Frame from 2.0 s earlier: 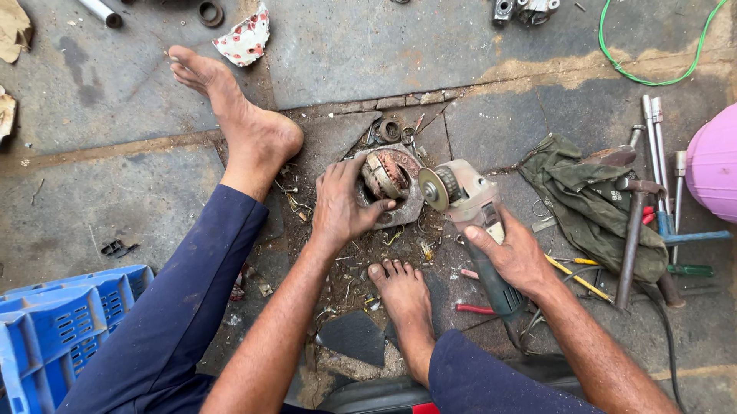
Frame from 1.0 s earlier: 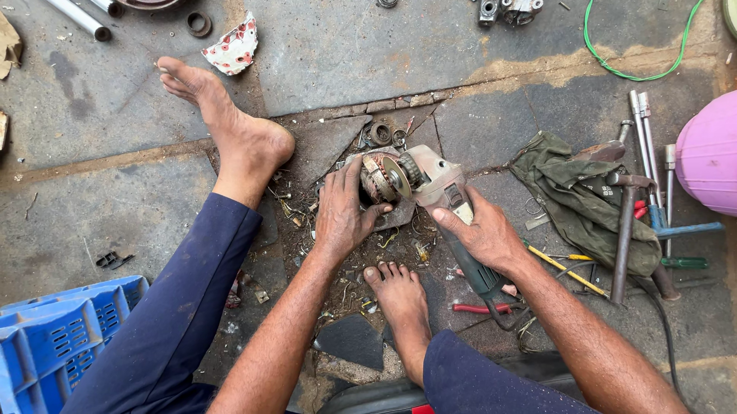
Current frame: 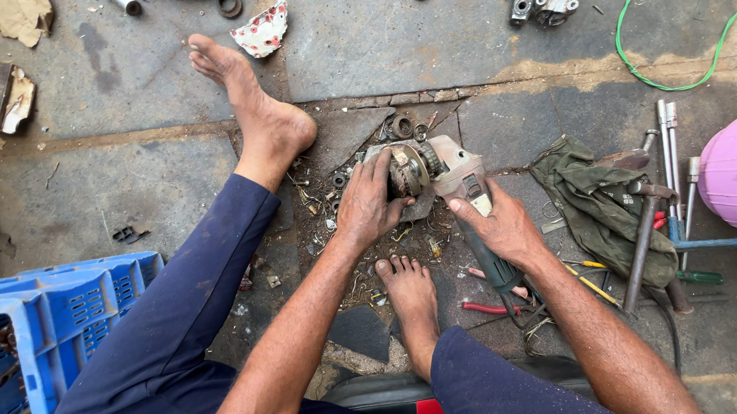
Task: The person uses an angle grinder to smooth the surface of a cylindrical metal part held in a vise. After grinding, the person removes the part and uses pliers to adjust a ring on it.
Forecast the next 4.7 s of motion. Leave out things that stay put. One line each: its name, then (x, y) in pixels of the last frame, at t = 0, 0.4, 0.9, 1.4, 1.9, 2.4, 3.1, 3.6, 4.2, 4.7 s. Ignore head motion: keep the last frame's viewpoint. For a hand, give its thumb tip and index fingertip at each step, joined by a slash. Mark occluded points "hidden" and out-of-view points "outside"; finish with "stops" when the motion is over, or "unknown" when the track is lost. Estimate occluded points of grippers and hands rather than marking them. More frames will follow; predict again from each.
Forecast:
right hand: (454, 206)/(483, 180) (454, 207)/(486, 183) (455, 208)/(483, 184) (454, 209)/(481, 182) (452, 211)/(476, 186) (455, 215)/(486, 190) (450, 215)/(485, 187) (451, 216)/(481, 191) (453, 222)/(493, 193) (453, 222)/(493, 193)

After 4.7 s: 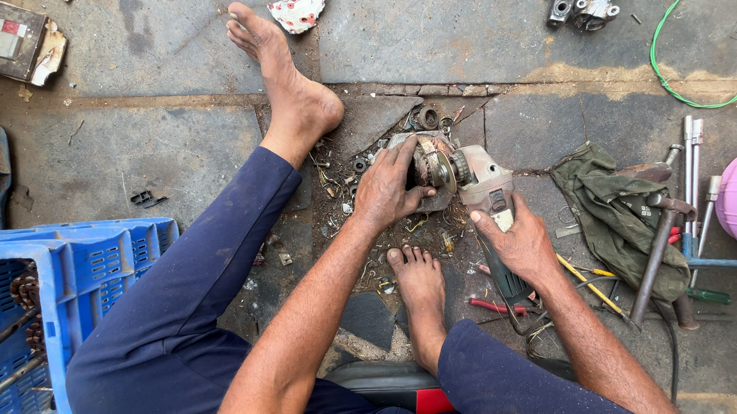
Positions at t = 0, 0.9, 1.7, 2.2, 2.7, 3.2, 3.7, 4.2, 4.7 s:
angle grinder: (493, 212) (492, 215) (490, 216) (489, 212) (488, 206) (503, 226) (509, 230) (510, 221) (495, 205)
left hand: (433, 197)/(410, 134) (432, 196)/(409, 132) (431, 194)/(407, 129) (429, 193)/(407, 131) (428, 192)/(407, 129) (427, 193)/(408, 132) (419, 183)/(404, 135) (424, 184)/(402, 131) (427, 189)/(409, 133)
right hand: (474, 218)/(516, 194) (475, 222)/(514, 201) (474, 224)/(505, 205) (472, 218)/(508, 197) (471, 214)/(499, 199) (487, 230)/(505, 206) (495, 234)/(523, 211) (503, 226)/(518, 208) (485, 212)/(507, 191)

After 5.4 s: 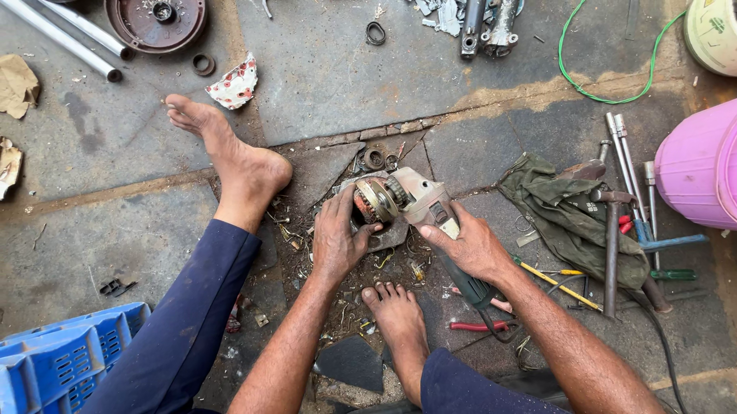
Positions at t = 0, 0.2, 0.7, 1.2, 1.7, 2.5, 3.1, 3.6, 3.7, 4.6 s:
angle grinder: (438, 224) (437, 223) (436, 222) (437, 223) (440, 226) (443, 231) (443, 233) (441, 233) (443, 233) (450, 209)
round motor stator with copper windings: (372, 201) (373, 202) (372, 203) (372, 204) (373, 203) (374, 201) (374, 201) (372, 199) (375, 197) (360, 169)
left hand: (380, 230)/(352, 184) (379, 230)/(352, 185) (378, 229)/(351, 185) (378, 229)/(352, 185) (379, 229)/(350, 184) (379, 227)/(350, 182) (379, 227)/(351, 181) (376, 228)/(349, 183) (376, 228)/(350, 184) (361, 203)/(358, 169)
right hand: (422, 232)/(453, 203) (423, 232)/(449, 206) (423, 231)/(448, 207) (423, 234)/(452, 207) (425, 237)/(456, 207) (425, 240)/(451, 215) (426, 242)/(452, 222) (426, 242)/(449, 220) (425, 241)/(448, 219) (447, 228)/(454, 203)

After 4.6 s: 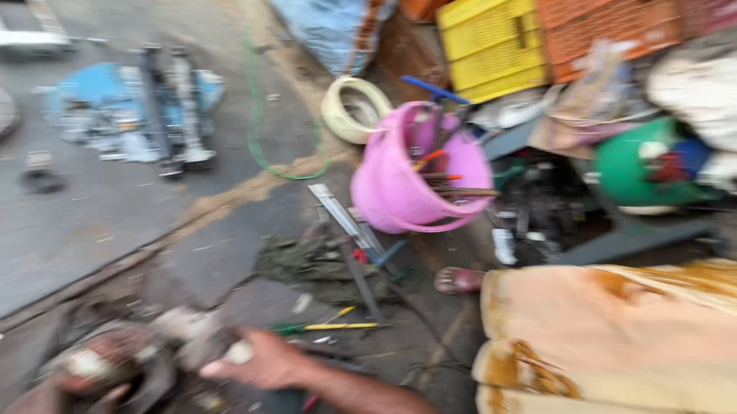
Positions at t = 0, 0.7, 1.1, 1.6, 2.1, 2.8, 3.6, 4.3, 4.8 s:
angle grinder: (217, 345) (241, 353) (244, 347) (229, 344) (221, 350) (220, 352) stops
round motor stator with copper windings: (98, 361) (127, 372) (132, 367) (131, 370) (126, 371) stops
left hand: (116, 397)/(94, 362) (149, 403)/(80, 378) (157, 387)/(87, 367) (155, 391)/(92, 372) (149, 394)/(89, 368) stops
right hand: (213, 370)/(225, 334) (224, 374)/(236, 343) (224, 365)/(248, 321) (211, 366)/(239, 321) (205, 372)/(231, 327) (203, 375)/(233, 330) (199, 377)/(227, 332) (201, 378)/(229, 329) (205, 380)/(235, 333)

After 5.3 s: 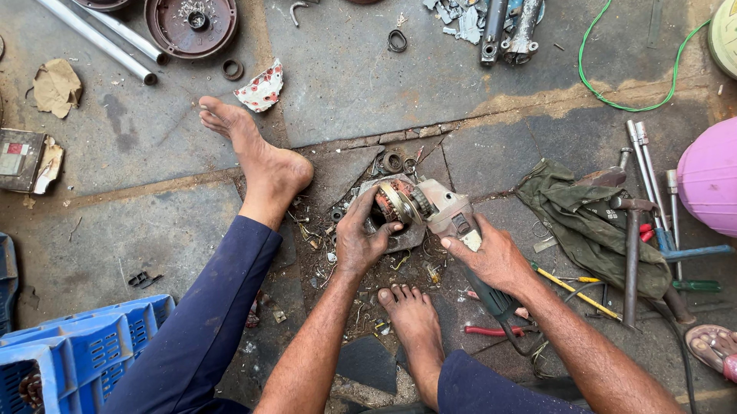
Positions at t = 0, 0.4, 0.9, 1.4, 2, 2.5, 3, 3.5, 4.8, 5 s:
angle grinder: (461, 233) (460, 236) (462, 238) (462, 239) (460, 243) (459, 246) (458, 249) (484, 241) (457, 230) (457, 229)
right hand: (444, 245)/(469, 219) (445, 247)/(474, 218) (446, 248)/(474, 222) (447, 249)/(470, 227) (445, 253)/(473, 228) (444, 256)/(471, 231) (444, 258)/(473, 232) (472, 250)/(486, 227) (446, 240)/(466, 213) (446, 239)/(466, 211)

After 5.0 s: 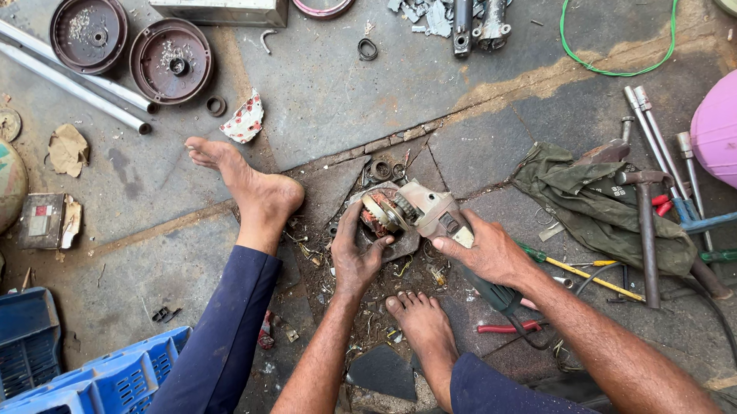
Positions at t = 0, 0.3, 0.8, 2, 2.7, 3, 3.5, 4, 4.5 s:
angle grinder: (451, 232) (452, 233) (452, 231) (453, 236) (454, 240) (453, 242) (455, 242) (455, 245) (466, 246)
right hand: (438, 245)/(461, 212) (436, 245)/(459, 211) (437, 244)/(466, 211) (439, 251)/(467, 219) (438, 253)/(463, 224) (439, 254)/(464, 225) (438, 256)/(463, 225) (438, 257)/(468, 224) (451, 258)/(470, 230)

